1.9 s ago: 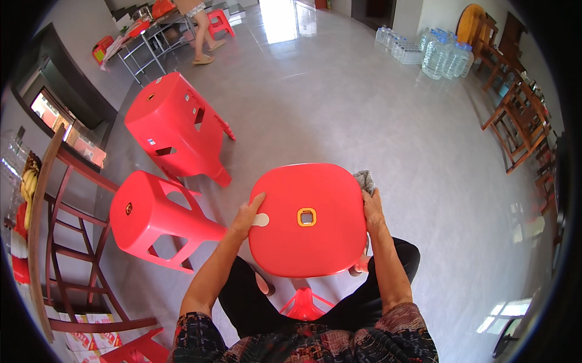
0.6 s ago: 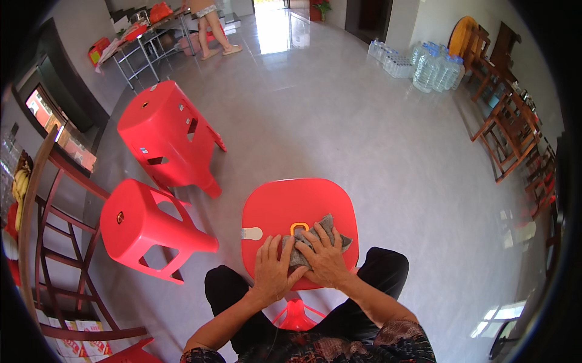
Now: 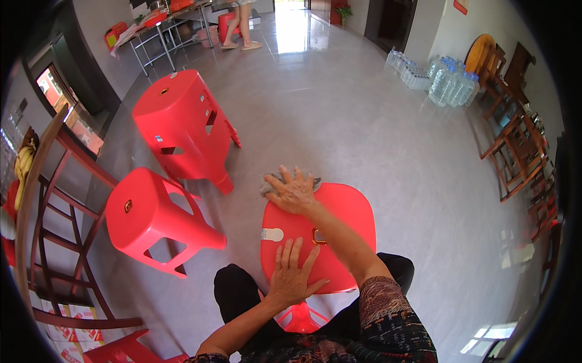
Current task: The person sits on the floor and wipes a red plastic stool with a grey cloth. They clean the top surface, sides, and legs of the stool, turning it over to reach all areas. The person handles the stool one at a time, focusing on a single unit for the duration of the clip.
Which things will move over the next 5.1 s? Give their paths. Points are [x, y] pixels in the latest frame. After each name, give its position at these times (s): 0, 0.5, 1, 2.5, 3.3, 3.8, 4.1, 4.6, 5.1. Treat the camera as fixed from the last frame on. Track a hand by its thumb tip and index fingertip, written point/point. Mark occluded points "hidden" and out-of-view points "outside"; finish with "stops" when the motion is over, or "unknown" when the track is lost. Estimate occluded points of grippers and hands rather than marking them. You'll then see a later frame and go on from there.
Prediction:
grey cloth: [289, 185] [318, 252] [353, 250] [345, 258] [343, 225] [348, 274] [355, 285] [368, 274] [339, 213]
left hand: [327, 279]/[315, 248] [322, 289]/[306, 258] [332, 294]/[332, 248] [321, 297]/[332, 259] [322, 298]/[331, 262] [330, 295]/[340, 255] [334, 291]/[344, 254] [335, 291]/[345, 251] [339, 294]/[341, 251]
right hand: [267, 197]/[268, 176] [298, 281]/[290, 261] [331, 268]/[335, 247] [357, 262]/[349, 260] [348, 224]/[348, 219] [345, 265]/[343, 266] [357, 261]/[351, 258] [368, 277]/[375, 266] [339, 216]/[347, 198]

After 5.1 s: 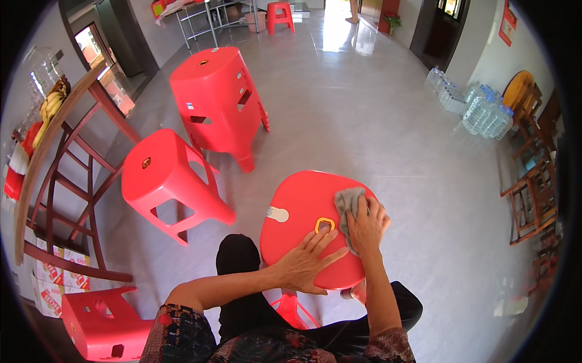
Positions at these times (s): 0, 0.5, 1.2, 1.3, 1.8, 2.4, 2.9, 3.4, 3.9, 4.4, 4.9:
grey cloth: [351, 211] [301, 224] [294, 264] [294, 264] [289, 251] [303, 248] [301, 229] [300, 187] [280, 239] [288, 245] [311, 218]
left hand: [331, 291]/[343, 248] [330, 263]/[323, 223] [302, 276]/[300, 248] [298, 279]/[302, 250] [285, 253]/[272, 241] [338, 250]/[322, 218] [316, 233]/[306, 201] [303, 181]/[297, 170] [278, 229]/[284, 226] [285, 242]/[268, 219] [330, 220]/[329, 203]
right hand: [350, 214]/[362, 198] [307, 241]/[309, 215] [342, 241]/[345, 224] [342, 241]/[345, 226] [339, 239]/[342, 225] [351, 234]/[354, 220] [344, 235]/[349, 221] [349, 238]/[351, 222] [347, 234]/[350, 220] stops

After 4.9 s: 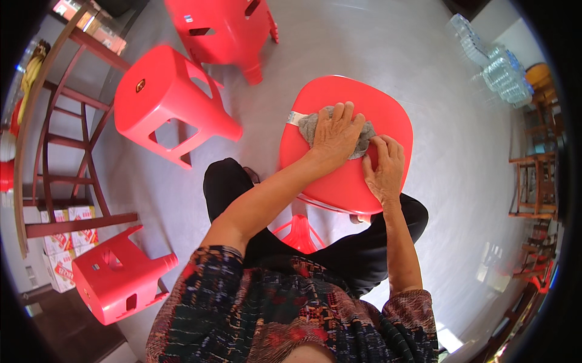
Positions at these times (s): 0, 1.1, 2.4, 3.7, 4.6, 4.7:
red plastic stool with white sticker: [346, 147] [350, 144] [353, 145] [349, 136] [348, 141] [347, 141]
grey cloth: [335, 132] [353, 168] [338, 194] [357, 182] [366, 176] [362, 179]
left hand: [355, 137]/[356, 118] [320, 138]/[320, 123] [337, 189]/[365, 141] [336, 185]/[357, 130] [345, 177]/[365, 129] [345, 177]/[365, 129]
right hand: [370, 156]/[375, 138] [351, 163]/[355, 153] [353, 188]/[349, 190] [362, 177]/[360, 172] [364, 173]/[367, 179] [360, 176]/[361, 182]

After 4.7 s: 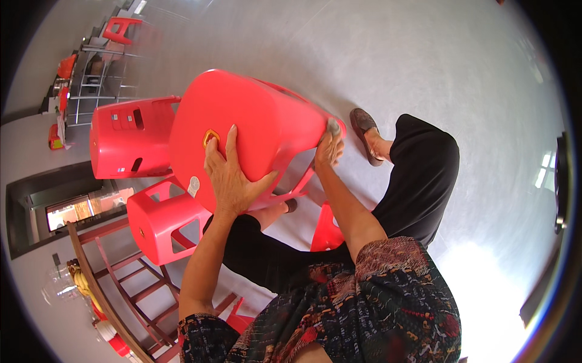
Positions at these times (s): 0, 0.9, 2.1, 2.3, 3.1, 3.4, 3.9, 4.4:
red plastic stool with white sticker: [250, 142] [233, 144] [235, 138] [239, 144] [254, 134] [258, 131] [258, 127] [251, 137]
grey cloth: [333, 129] [313, 139] [312, 105] [307, 150] [265, 88] [291, 96] [316, 97] [311, 105]
left hand: [273, 174]/[234, 129] [278, 163]/[233, 124] [270, 184]/[241, 129] [265, 188]/[238, 139] [269, 192]/[236, 153] [266, 201]/[232, 156] [267, 202]/[233, 155] [267, 183]/[235, 147]
right hand: [325, 131]/[337, 131] [316, 134]/[324, 119] [312, 100]/[307, 95] [305, 148]/[307, 131] [267, 83]/[266, 89] [291, 94]/[290, 95] [319, 98]/[316, 90] [314, 112]/[315, 101]

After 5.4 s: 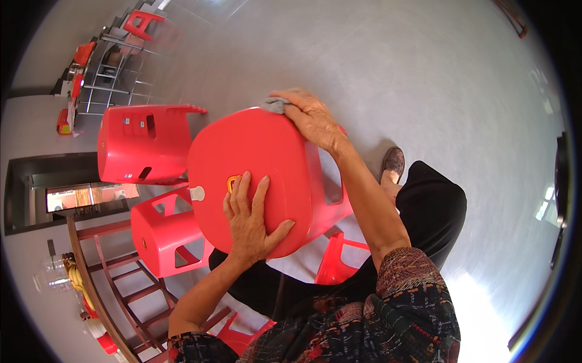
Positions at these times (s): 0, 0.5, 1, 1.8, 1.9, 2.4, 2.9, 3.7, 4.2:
red plastic stool with white sticker: [266, 181] [254, 187] [244, 191] [267, 187] [261, 191] [264, 191] [279, 185] [263, 187] [245, 219]
grey cloth: [276, 105] [252, 105] [269, 155] [205, 153] [206, 138] [208, 178] [261, 233] [278, 114] [221, 164]
left hand: [291, 223]/[263, 181] [296, 220]/[265, 177] [289, 217]/[246, 175] [231, 208]/[209, 207] [232, 207]/[208, 209] [209, 211]/[206, 206] [219, 202]/[230, 186] [228, 240]/[237, 227] [235, 266]/[242, 259]
right hand: [288, 113]/[274, 102] [239, 119]/[228, 108] [273, 195]/[248, 182] [207, 163]/[195, 162] [203, 148]/[199, 142] [211, 200]/[216, 193] [279, 241]/[254, 237] [272, 135]/[269, 114] [230, 171]/[216, 154]

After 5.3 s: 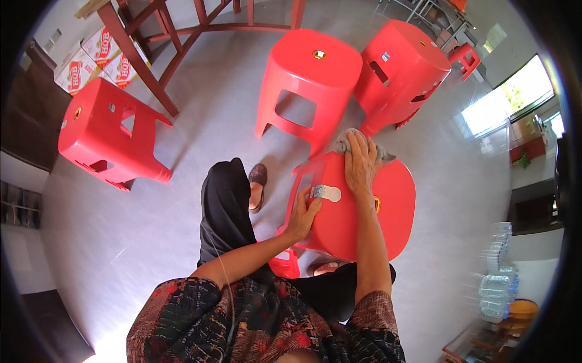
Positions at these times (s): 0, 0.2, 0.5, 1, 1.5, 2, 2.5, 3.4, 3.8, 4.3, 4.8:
grey cloth: [362, 147] [341, 182] [323, 197] [306, 198] [312, 202] [268, 171] [339, 178] [314, 181] [311, 189] [312, 180] [299, 209]
left hand: [318, 199]/[313, 190] [324, 204]/[310, 181] [312, 198]/[309, 190] [268, 180]/[265, 176] [279, 180]/[284, 179] [265, 158]/[274, 148] [357, 175]/[358, 162] [326, 180]/[328, 178] [317, 184]/[318, 184] [319, 175]/[321, 175] [306, 211]/[307, 208]
right hand: [349, 154]/[351, 136] [336, 192]/[334, 173] [339, 195]/[333, 183] [349, 187]/[340, 183] [339, 176]/[323, 168] [344, 190]/[356, 172] [344, 197]/[363, 180] [346, 204]/[365, 189] [346, 211]/[368, 195] [345, 202]/[365, 185] [342, 194]/[358, 177]

